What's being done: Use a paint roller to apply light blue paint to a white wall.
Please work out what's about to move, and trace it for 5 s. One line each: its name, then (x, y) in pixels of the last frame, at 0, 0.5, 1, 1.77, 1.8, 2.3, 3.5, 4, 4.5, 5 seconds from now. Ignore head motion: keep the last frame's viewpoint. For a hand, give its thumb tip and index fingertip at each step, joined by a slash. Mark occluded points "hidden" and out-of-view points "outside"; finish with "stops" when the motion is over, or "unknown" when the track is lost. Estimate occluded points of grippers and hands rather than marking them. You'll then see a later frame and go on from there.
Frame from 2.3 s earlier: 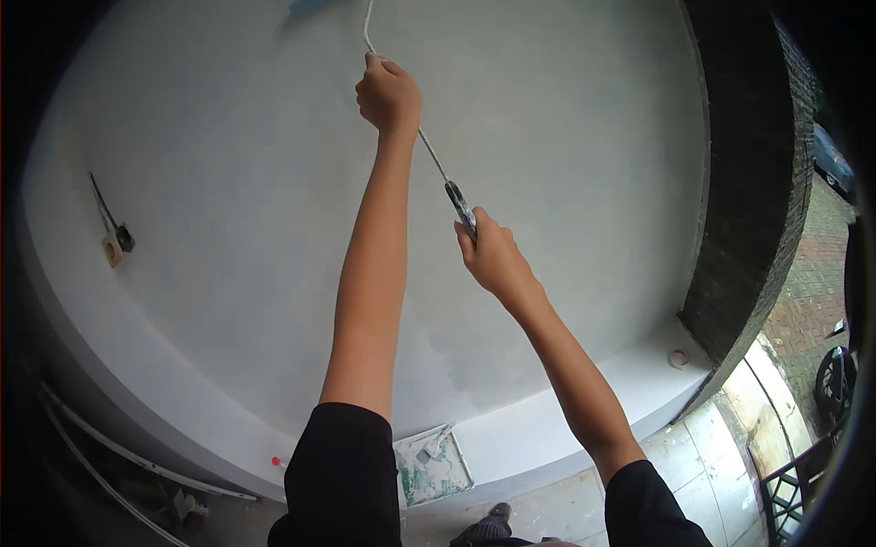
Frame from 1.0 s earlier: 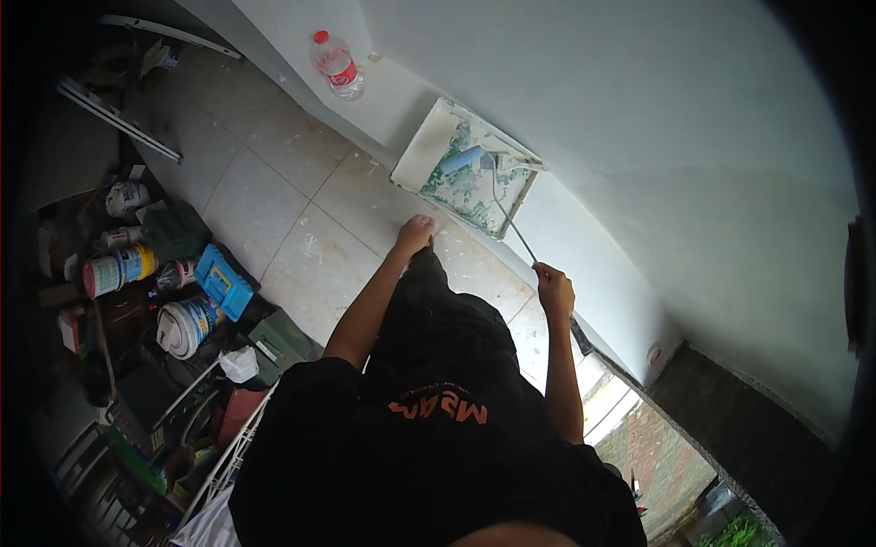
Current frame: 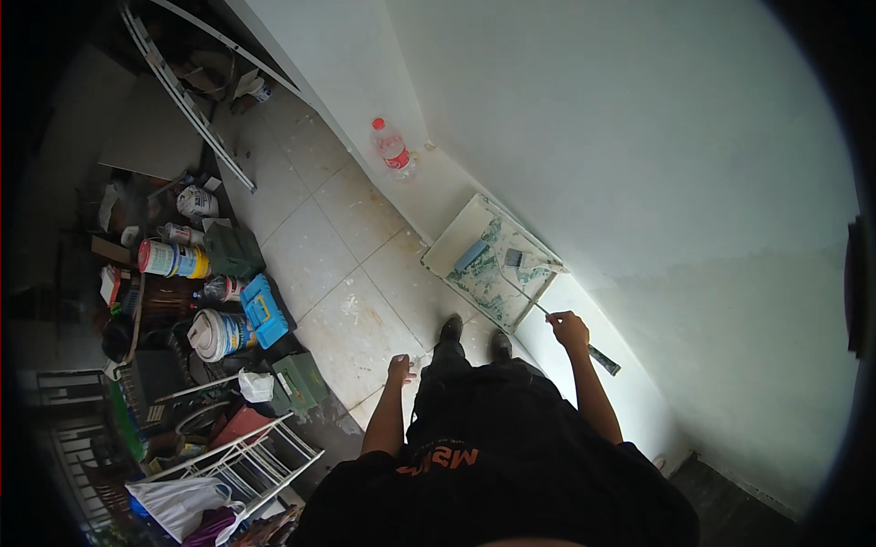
long-handled blue paint roller: (526, 295) (531, 292) (535, 299) (542, 284) (544, 275) hidden hidden hidden hidden hidden
left hand: (407, 354)/(404, 354) (405, 329)/(401, 328) (394, 353)/(390, 353) (414, 275)/(413, 266) (422, 268)/(421, 258) (696, 374)/(713, 362) (847, 341)/(824, 352) (815, 369)/(789, 376) unknown
right hand: (548, 318)/(550, 321) (548, 312)/(550, 315) (555, 316)/(558, 319) (569, 344)/(562, 348) (570, 343)/(562, 346) (807, 361)/(806, 325) unknown

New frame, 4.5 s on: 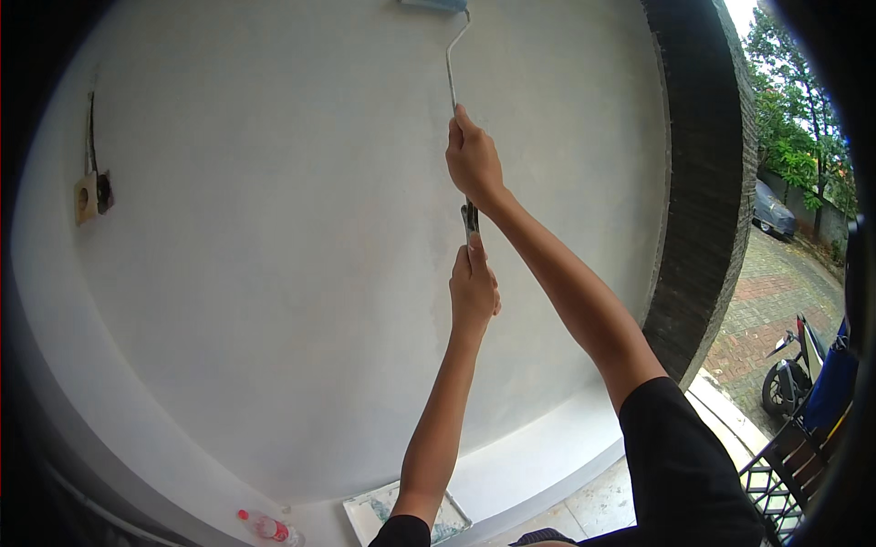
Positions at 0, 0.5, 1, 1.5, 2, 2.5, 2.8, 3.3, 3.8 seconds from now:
long-handled blue paint roller: (454, 101) (475, 146) (440, 135) (448, 201) (447, 161) (453, 158) (435, 161) (461, 220) (469, 232)
left hand: (475, 241)/(488, 270) (527, 293)/(538, 315) (476, 276)/(494, 297) (477, 330)/(493, 345) (479, 301)/(492, 321) (481, 305)/(484, 328) (471, 235)/(477, 261) (487, 284)/(494, 304) (501, 303)/(505, 329)
right hand: (455, 131)/(457, 119) (479, 186)/(472, 160) (441, 172)/(438, 143) (452, 233)/(452, 201) (453, 199)/(453, 170) (449, 183)/(450, 156) (414, 84)/(416, 71) (436, 134)/(438, 112) (443, 145)/(443, 124)

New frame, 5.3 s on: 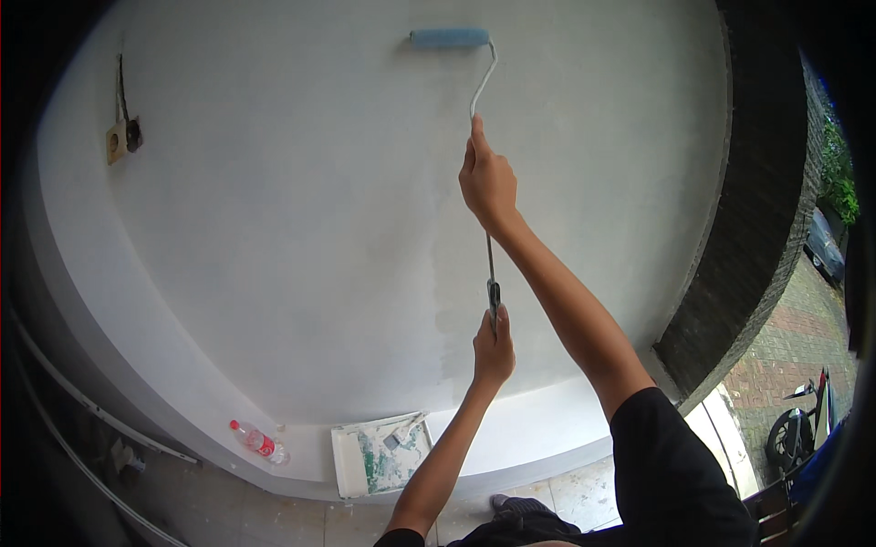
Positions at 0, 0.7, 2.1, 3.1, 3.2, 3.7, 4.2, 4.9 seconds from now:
long-handled blue paint roller: (489, 239) (500, 318) (555, 115) (556, 157) (554, 189) (509, 297) (497, 296) (525, 269)
left hand: (504, 308)/(506, 330) (513, 384)/(515, 397) (674, 232)/(677, 281) (635, 258)/(650, 258) (628, 298)/(639, 299) (568, 415)/(568, 433) (545, 428)/(551, 430) (588, 400)/(604, 384)
right hand: (472, 147)/(478, 119) (487, 234)/(494, 206) (499, 45)/(501, 45) (488, 67)/(484, 65) (491, 97)/(487, 94) (470, 207)/(469, 203) (466, 200)/(463, 192) (470, 161)/(470, 154)

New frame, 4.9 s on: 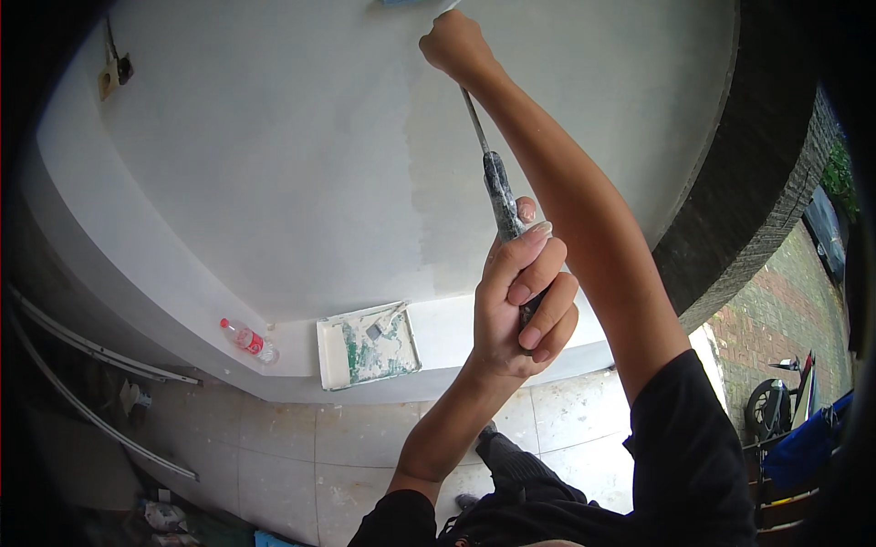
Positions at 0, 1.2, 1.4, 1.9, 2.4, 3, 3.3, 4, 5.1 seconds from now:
long-handled blue paint roller: (475, 120) (464, 154) (456, 120) (469, 3) (491, 119) (476, 115) (479, 28) (499, 202) (466, 161)
left hand: (525, 229)/(538, 208) (500, 268)/(507, 258) (487, 236)/(497, 222) (510, 87)/(517, 75) (538, 230)/(542, 214) (510, 229)/(516, 220) (510, 126)/(518, 115) (533, 304)/(534, 304) (497, 259)/(503, 249)
right hand: (436, 41)/(438, 37) (436, 81)/(437, 77) (431, 50)/(431, 47) outside (460, 45)/(458, 39) (461, 47)/(460, 42) outside (472, 122)/(469, 112) (444, 83)/(445, 56)

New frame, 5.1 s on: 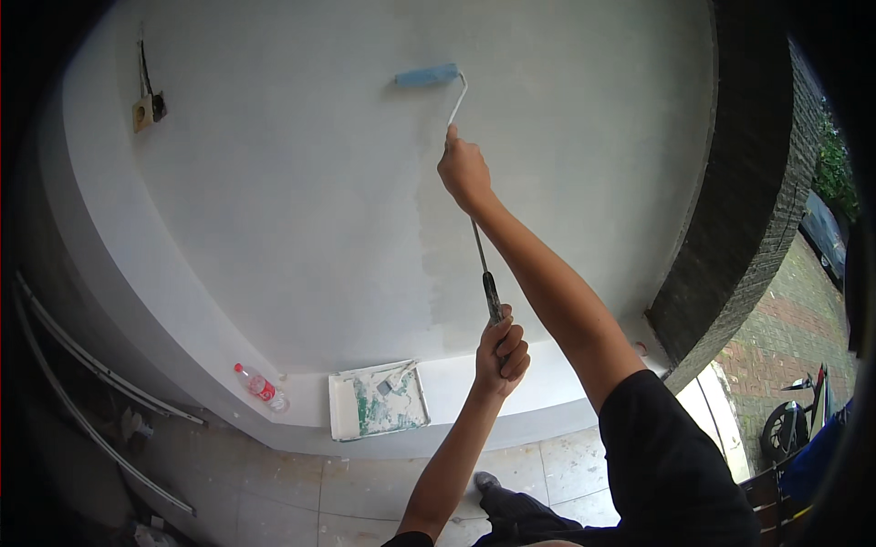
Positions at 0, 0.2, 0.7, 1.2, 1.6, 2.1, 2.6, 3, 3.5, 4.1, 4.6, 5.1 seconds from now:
long-handled blue paint roller: (475, 227) (487, 271) (476, 137) (463, 140) (488, 327) (425, 407) (433, 408) (457, 414) (438, 409) (425, 406) (430, 392) (429, 390)
left hand: (504, 315)/(509, 306) (516, 358)/(521, 352) (507, 225)/(513, 225) (489, 233)/(494, 229) (526, 402)/(518, 408) (514, 465)/(498, 451) (409, 531)/(410, 534) outside (420, 545)/outside (411, 541)/(405, 546) (380, 535)/(383, 540) (405, 546)/outside
right hand: (455, 153)/(455, 127) (469, 199)/(469, 180) (452, 69)/(452, 50) (444, 72)/(445, 52) (456, 271)/(466, 261) (472, 448)/(480, 451) (487, 416)/(490, 414) (516, 411)/(523, 409) (490, 406)/(504, 403) (477, 406)/(493, 404) (479, 387)/(496, 382) (487, 386)/(507, 383)

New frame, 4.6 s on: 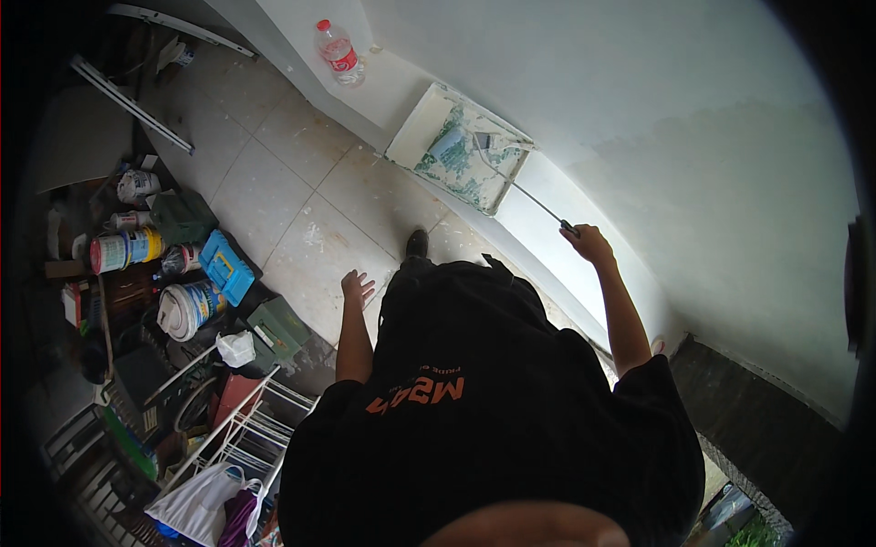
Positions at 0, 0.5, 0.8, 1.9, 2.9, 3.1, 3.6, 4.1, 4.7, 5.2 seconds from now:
long-handled blue paint roller: (517, 186) (518, 182) (524, 210) (495, 157) (515, 182) (520, 186) (509, 175) (521, 173) (520, 167) (515, 164)
left hand: (354, 269)/(352, 270) (365, 289)/(360, 291) (370, 286)/(362, 286) (372, 320)/(363, 319) (376, 326)/(369, 326) (374, 326)/(369, 327) (373, 325)/(371, 329) (373, 327)/(376, 333) (372, 322)/(368, 323) (368, 315)/(360, 314)
right hand: (561, 232)/(575, 243) (566, 240)/(581, 255) (562, 283)/(569, 290) (538, 191)/(543, 187) (566, 229)/(571, 224) (572, 236)/(578, 231) (554, 220)/(561, 215) (575, 225)/(582, 220) (573, 209)/(583, 205) (563, 203)/(571, 199)

